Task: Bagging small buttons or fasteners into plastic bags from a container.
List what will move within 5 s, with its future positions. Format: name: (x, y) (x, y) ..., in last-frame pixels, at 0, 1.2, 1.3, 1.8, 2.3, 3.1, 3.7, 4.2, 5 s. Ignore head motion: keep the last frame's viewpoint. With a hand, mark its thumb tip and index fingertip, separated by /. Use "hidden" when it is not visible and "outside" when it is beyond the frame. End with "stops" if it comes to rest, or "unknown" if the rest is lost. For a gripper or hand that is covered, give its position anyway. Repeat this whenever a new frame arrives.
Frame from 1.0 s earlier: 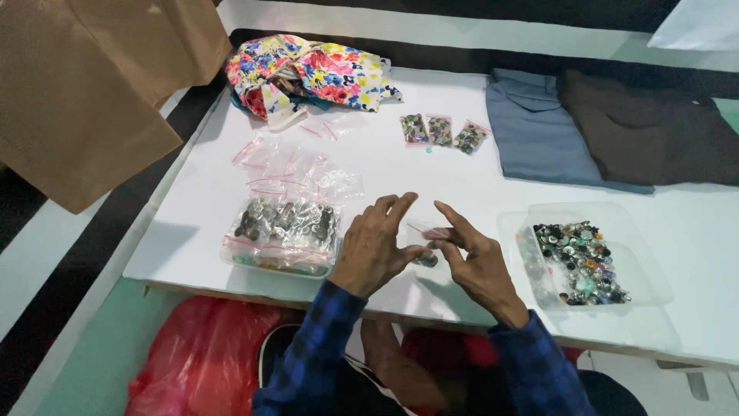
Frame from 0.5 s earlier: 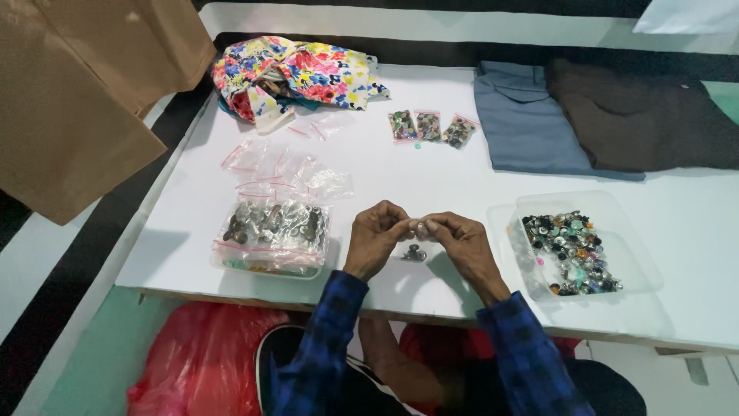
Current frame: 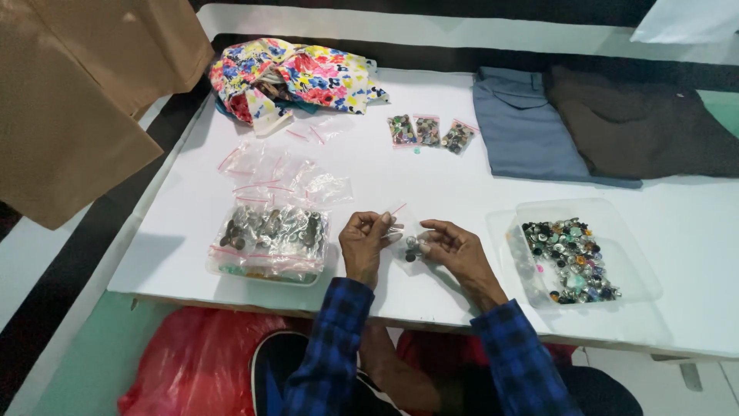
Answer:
small clear zip bag of dark buttons: (405, 239) (413, 226) (413, 228) (383, 238) (330, 241) (289, 227) (273, 226) (274, 224) (284, 229)
left hand: (392, 213)/(383, 216) (391, 237)/(384, 232) (396, 240)/(391, 237) (356, 256)/(356, 255) (281, 233)/(281, 228) (263, 238)/(246, 220) (260, 241)/(239, 237) (272, 253)/(266, 236) (385, 273)/(387, 258)
right hand: (421, 247)/(423, 222) (425, 219)/(425, 214) (423, 216)/(424, 212) (388, 208)/(384, 204) (335, 224)/(331, 204) (285, 212)/(291, 215) (282, 225)/(298, 193) (278, 236)/(286, 213) (423, 198)/(419, 187)

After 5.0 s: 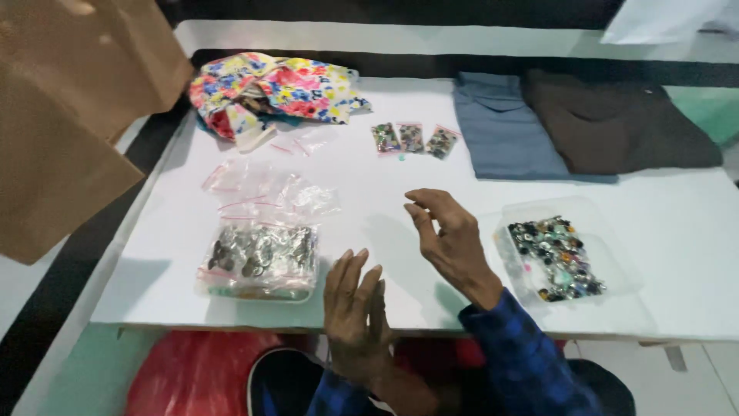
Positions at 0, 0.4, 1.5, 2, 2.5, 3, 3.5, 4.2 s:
left hand: (379, 286)/(380, 270) (551, 264)/(557, 252) (533, 233)/(539, 219) (542, 235)/(552, 218) (545, 248)/(562, 237) (544, 221)/(566, 219) (518, 240)/(540, 205) (522, 248)/(535, 209)
right hand: (411, 207)/(407, 196) (557, 225)/(549, 216) (571, 227)/(563, 218) (591, 212)/(570, 213) (575, 260)/(567, 254) (574, 261)/(560, 252) (591, 226)/(579, 214) (581, 285)/(574, 274)

